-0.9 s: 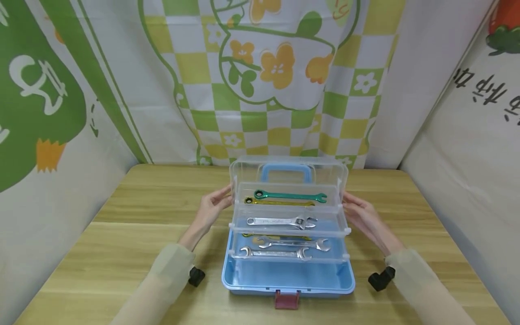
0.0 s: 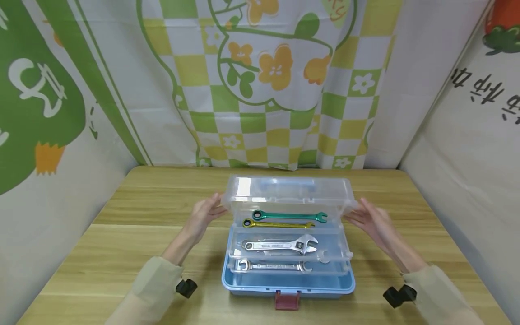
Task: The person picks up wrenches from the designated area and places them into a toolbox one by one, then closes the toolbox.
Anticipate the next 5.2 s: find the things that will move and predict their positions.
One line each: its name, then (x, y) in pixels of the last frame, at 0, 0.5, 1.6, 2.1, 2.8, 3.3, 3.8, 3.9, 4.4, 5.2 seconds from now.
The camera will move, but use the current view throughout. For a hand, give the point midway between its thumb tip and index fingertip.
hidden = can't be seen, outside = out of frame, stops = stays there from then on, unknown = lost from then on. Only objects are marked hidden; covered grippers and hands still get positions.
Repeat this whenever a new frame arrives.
clear toolbox lid with blue handle: (288, 194) (289, 217) (289, 238) (289, 244) stops
left hand: (218, 195) (219, 209) (219, 233) (220, 242) (221, 251) (224, 248) stops
right hand: (346, 203) (344, 218) (344, 240) (344, 248) (343, 257) (346, 250) (333, 245) (327, 248) (305, 266) (285, 285)

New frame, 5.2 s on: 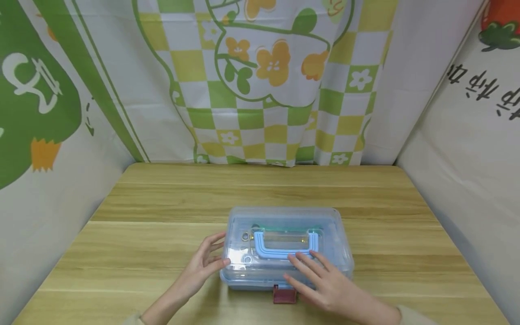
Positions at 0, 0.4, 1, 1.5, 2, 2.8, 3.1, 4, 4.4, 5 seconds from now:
pink toolbox latch: (284, 295) (284, 295) (284, 295) (282, 299) (286, 307) (283, 285) stops
right hand: (283, 279) (279, 280) (276, 278) (273, 278) (278, 292) (280, 280) stops

